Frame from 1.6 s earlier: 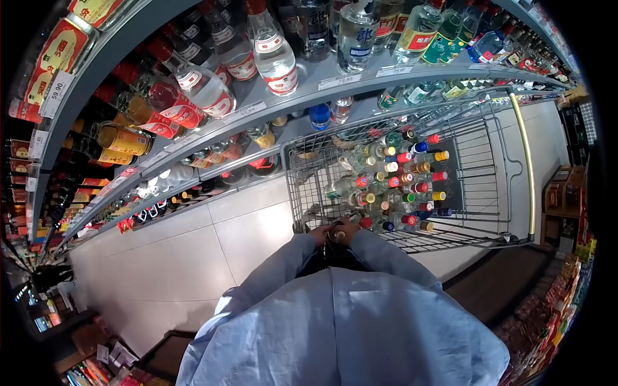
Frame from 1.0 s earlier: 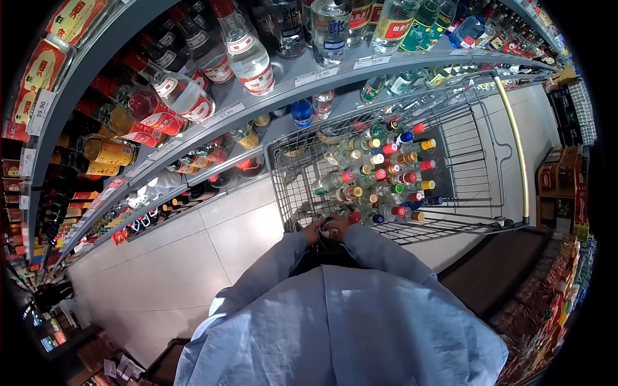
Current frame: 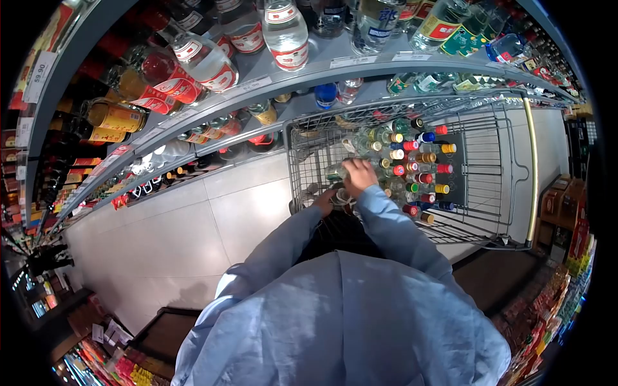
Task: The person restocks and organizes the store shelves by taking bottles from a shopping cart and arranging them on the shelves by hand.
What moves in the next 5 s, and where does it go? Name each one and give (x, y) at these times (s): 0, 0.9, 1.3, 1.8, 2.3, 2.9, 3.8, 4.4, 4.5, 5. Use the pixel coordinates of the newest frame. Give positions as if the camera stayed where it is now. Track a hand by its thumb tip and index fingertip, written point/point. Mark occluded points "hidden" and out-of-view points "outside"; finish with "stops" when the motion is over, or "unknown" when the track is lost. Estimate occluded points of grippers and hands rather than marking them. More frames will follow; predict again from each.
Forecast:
clear bottle with green label and red cap: (342, 172) (337, 170) (344, 167) (378, 161) (436, 175) (450, 170) (469, 169) (483, 179) (481, 178) (485, 169)
clear bottle with red-and-white label and gold cap: (341, 198) (454, 176) stops
wire shopping cart with yellow handle: (413, 170) (413, 170) (417, 163) (427, 160) (445, 159) (468, 150) (498, 150) stops
left hand: (335, 203)/(340, 190) (303, 184)/(300, 164) (303, 177)/(288, 162) (322, 180)/(305, 166) (359, 180)/(341, 166) (398, 165)/(380, 159) (461, 188)/(457, 159) (475, 195)/(473, 173) (474, 193)/(472, 171) (477, 173)/(480, 150)
right hand: (346, 177)/(345, 164) (331, 175)/(334, 167) (338, 170)/(343, 163) (380, 161)/(382, 158) (474, 136)/(468, 147) (491, 138)/(487, 147) (515, 145)/(508, 144) (519, 167)/(516, 166) (514, 167)/(510, 166) (523, 186)/(524, 177)

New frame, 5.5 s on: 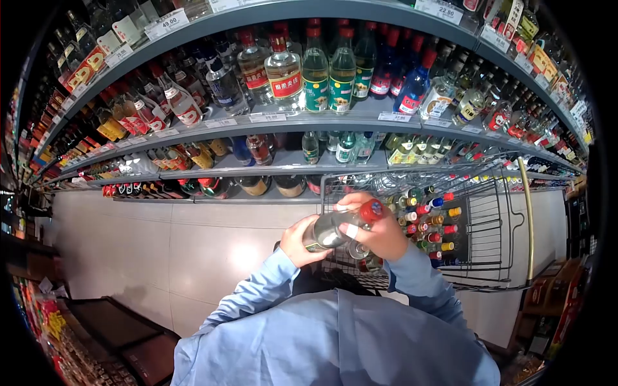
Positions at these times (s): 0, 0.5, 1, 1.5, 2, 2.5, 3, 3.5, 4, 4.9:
clear bottle with green label and red cap: (336, 228) (388, 196) (386, 72) (371, 69) (367, 75) (366, 79) (365, 100) stops
left hand: (329, 250)/(320, 217) (372, 217)/(365, 176) (385, 100)/(363, 68) (368, 106)/(353, 79) (365, 119)/(359, 94) (368, 144)/(367, 124) (351, 227)/(353, 221) (342, 256)/(345, 254) (323, 268)/(326, 265) (319, 276)/(322, 271)
right hand: (343, 227)/(345, 207) (414, 195)/(416, 180) (391, 58)/(397, 50) (371, 48)/(378, 46) (366, 52)/(388, 68) (362, 64)/(374, 58) (395, 210)/(393, 207) (371, 259)/(377, 245) (361, 251)/(362, 240) (356, 247)/(364, 243)

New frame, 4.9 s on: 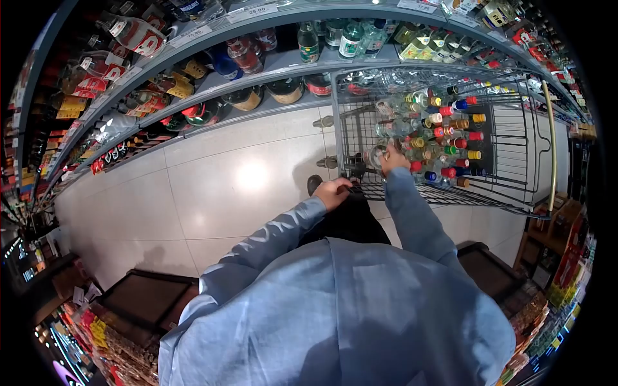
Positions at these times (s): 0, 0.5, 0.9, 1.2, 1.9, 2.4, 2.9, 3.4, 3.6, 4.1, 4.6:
clear bottle with red-and-white label and gold cap: (381, 156) (397, 162) (424, 165) (428, 172) (451, 200) (519, 194) (523, 185) (532, 153) (554, 122) hidden (532, 28)
left hand: (346, 194)/(348, 186) (374, 190)/(379, 131) (409, 195)/(422, 160) (407, 199)/(419, 163) (432, 160)/(450, 180) (516, 210)/(513, 182) (526, 200)/(518, 178) (528, 170)/(529, 140) (546, 140)/(546, 103) unknown
right hand: (380, 153)/(388, 148) (427, 136)/(440, 140) (464, 94)/(463, 106) (460, 117)/(446, 126) (500, 153)/(485, 164) (540, 163)/(530, 164) (538, 157)/(529, 154) (549, 130)/(543, 128) (565, 100)/(566, 109) unknown

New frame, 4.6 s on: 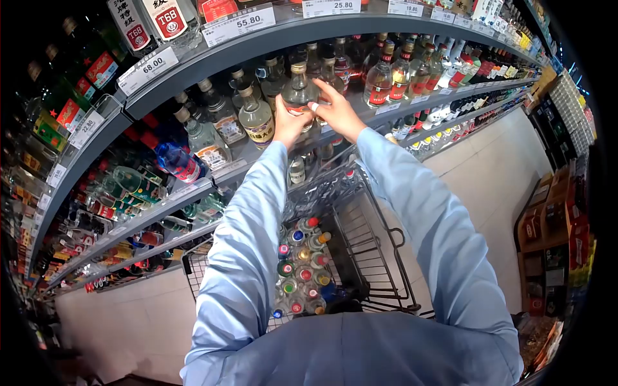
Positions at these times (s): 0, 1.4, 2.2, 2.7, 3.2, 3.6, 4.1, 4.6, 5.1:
clear bottle with red-and-white label and gold cap: (299, 96) (327, 91) (328, 98) stops
wide clear bottle with red label and tall red cap: hidden hidden (262, 307) (262, 307) (261, 308) (260, 309) (261, 308) (254, 311) (245, 311)
clear bottle with red-and-white label and gold cap: (328, 82) (355, 90) stops
left hand: (316, 112)/(293, 94) (339, 106)/(317, 96) (284, 306)/(287, 303) (232, 313)/(233, 311) (238, 322)/(235, 313) (245, 331)/(242, 325) (239, 326)/(240, 320) (218, 318)/(220, 314) (205, 302)/(211, 299)
right hand: (311, 105)/(316, 81) (350, 92)/(366, 70) (334, 273)/(338, 287) (266, 309)/(267, 316) (252, 319)/(247, 307) (254, 321)/(249, 310) (253, 317)/(248, 311) (242, 315)/(241, 308) (219, 321)/(224, 318)

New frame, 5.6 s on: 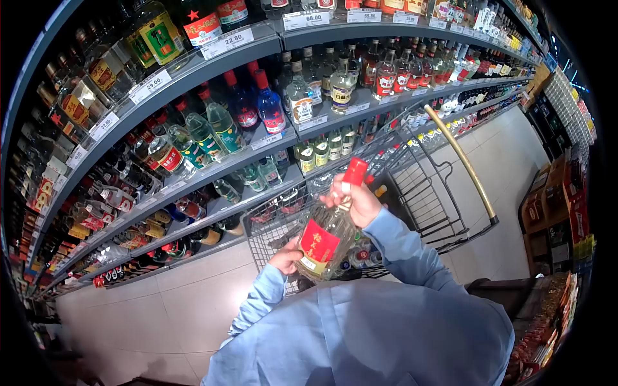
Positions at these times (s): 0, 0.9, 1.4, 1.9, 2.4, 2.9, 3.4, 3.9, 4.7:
wide clear bottle with red label and tall red cap: (325, 236) (364, 236) (363, 228) (348, 231) (329, 248) (305, 269) (309, 276) (314, 278) (322, 271)
left hand: (300, 255)/(319, 234) (358, 258)/(361, 225) (366, 252)/(358, 217) (351, 255)/(348, 220) (331, 270)/(324, 229) (301, 284)/(299, 258) (310, 280)/(306, 267) (315, 285)/(313, 267) (323, 278)/(325, 265)
right hand: (335, 184)/(336, 187) (372, 165)/(370, 170) (378, 157)/(370, 118) (354, 184)/(353, 198) (325, 199)/(315, 165) (311, 273)/(307, 262) (307, 278)/(306, 270) (312, 281)/(310, 273) (318, 273)/(320, 266)

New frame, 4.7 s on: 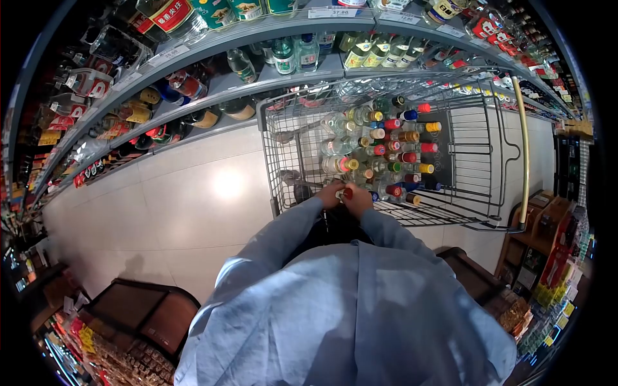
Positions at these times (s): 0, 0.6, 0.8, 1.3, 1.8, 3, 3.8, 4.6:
left hand: (341, 202)/(346, 186) (330, 180)/(336, 173) (323, 179)/(328, 171) (289, 158)/(287, 148) (280, 170)/(293, 159) (287, 196)/(299, 160) (302, 184)/(314, 171) (316, 182)/(327, 172)
right hand: (341, 197)/(345, 188) (343, 124)/(343, 114) (343, 129)/(341, 119) (305, 131)/(305, 116) (342, 180)/(306, 139) (301, 232)/(276, 210) (320, 225)/(297, 210) (340, 199)/(315, 202)

